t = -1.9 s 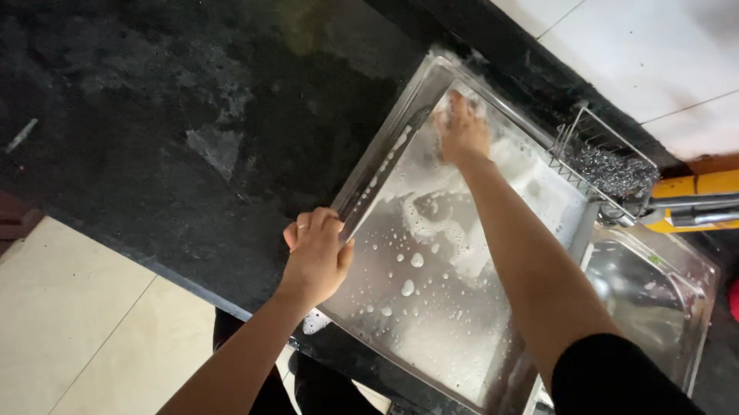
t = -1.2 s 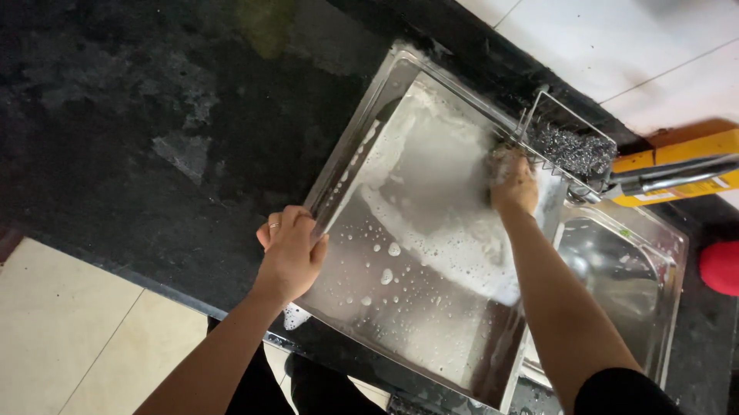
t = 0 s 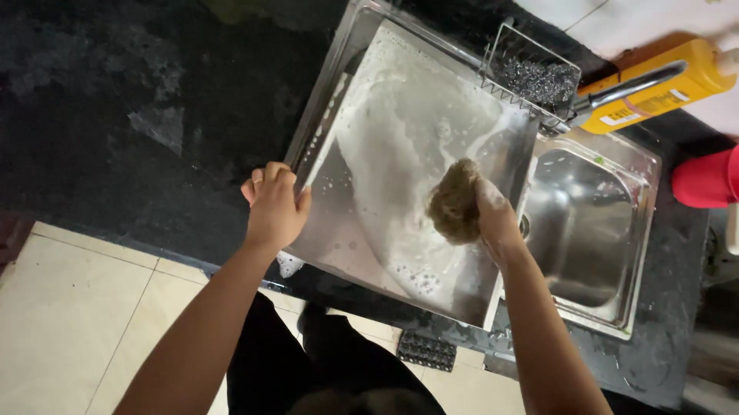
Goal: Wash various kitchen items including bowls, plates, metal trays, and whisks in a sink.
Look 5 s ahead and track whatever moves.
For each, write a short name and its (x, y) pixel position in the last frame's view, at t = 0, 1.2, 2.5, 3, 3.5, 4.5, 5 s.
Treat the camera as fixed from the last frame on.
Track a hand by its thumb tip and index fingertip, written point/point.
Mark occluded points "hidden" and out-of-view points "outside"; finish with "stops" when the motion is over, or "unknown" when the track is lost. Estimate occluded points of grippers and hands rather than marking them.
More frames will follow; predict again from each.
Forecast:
brown scrubbing cloth: (455, 203) (398, 236) (338, 178) (374, 88) (381, 59) (475, 107) (489, 143)
right hand: (465, 183)/(462, 180) (416, 249)/(412, 235) (337, 182)/(320, 173) (351, 111)/(359, 68) (370, 60)/(385, 34) (468, 125)/(486, 96) (480, 155)/(501, 130)

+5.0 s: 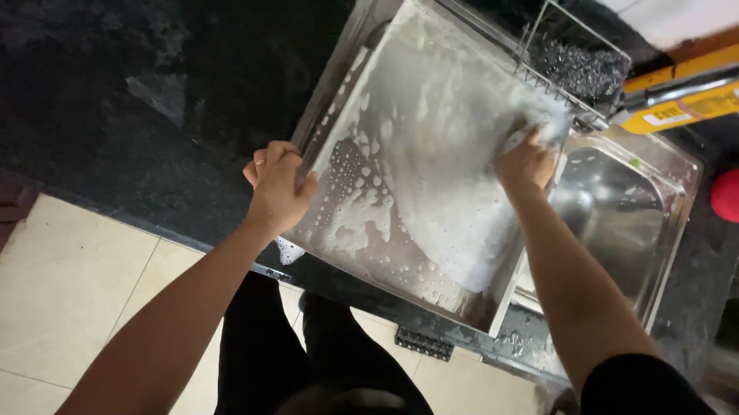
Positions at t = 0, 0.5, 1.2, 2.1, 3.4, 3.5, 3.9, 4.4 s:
brown scrubbing cloth: (520, 141) (491, 230) (439, 279) (442, 154) (378, 180) (383, 202) (419, 266) (334, 229)
right hand: (508, 152)/(535, 127) (483, 240)/(496, 216) (442, 297)/(434, 283) (438, 184)/(433, 154) (383, 208)/(365, 182) (389, 233)/(369, 207) (433, 290)/(413, 285) (351, 267)/(329, 255)

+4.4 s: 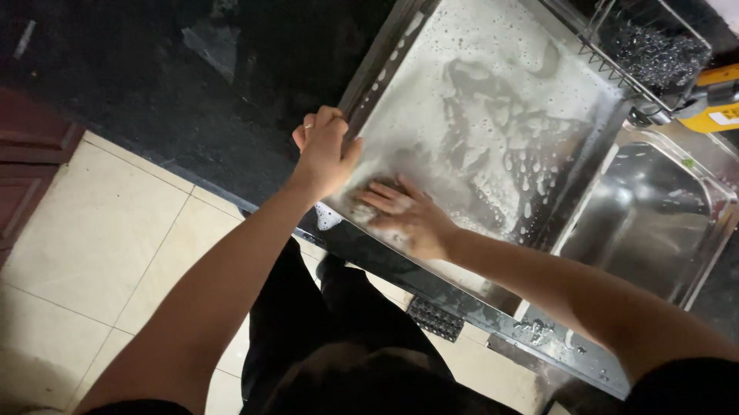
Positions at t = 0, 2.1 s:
brown scrubbing cloth: (379, 204) (523, 171)
right hand: (393, 244)/(373, 230) (515, 171)/(527, 162)

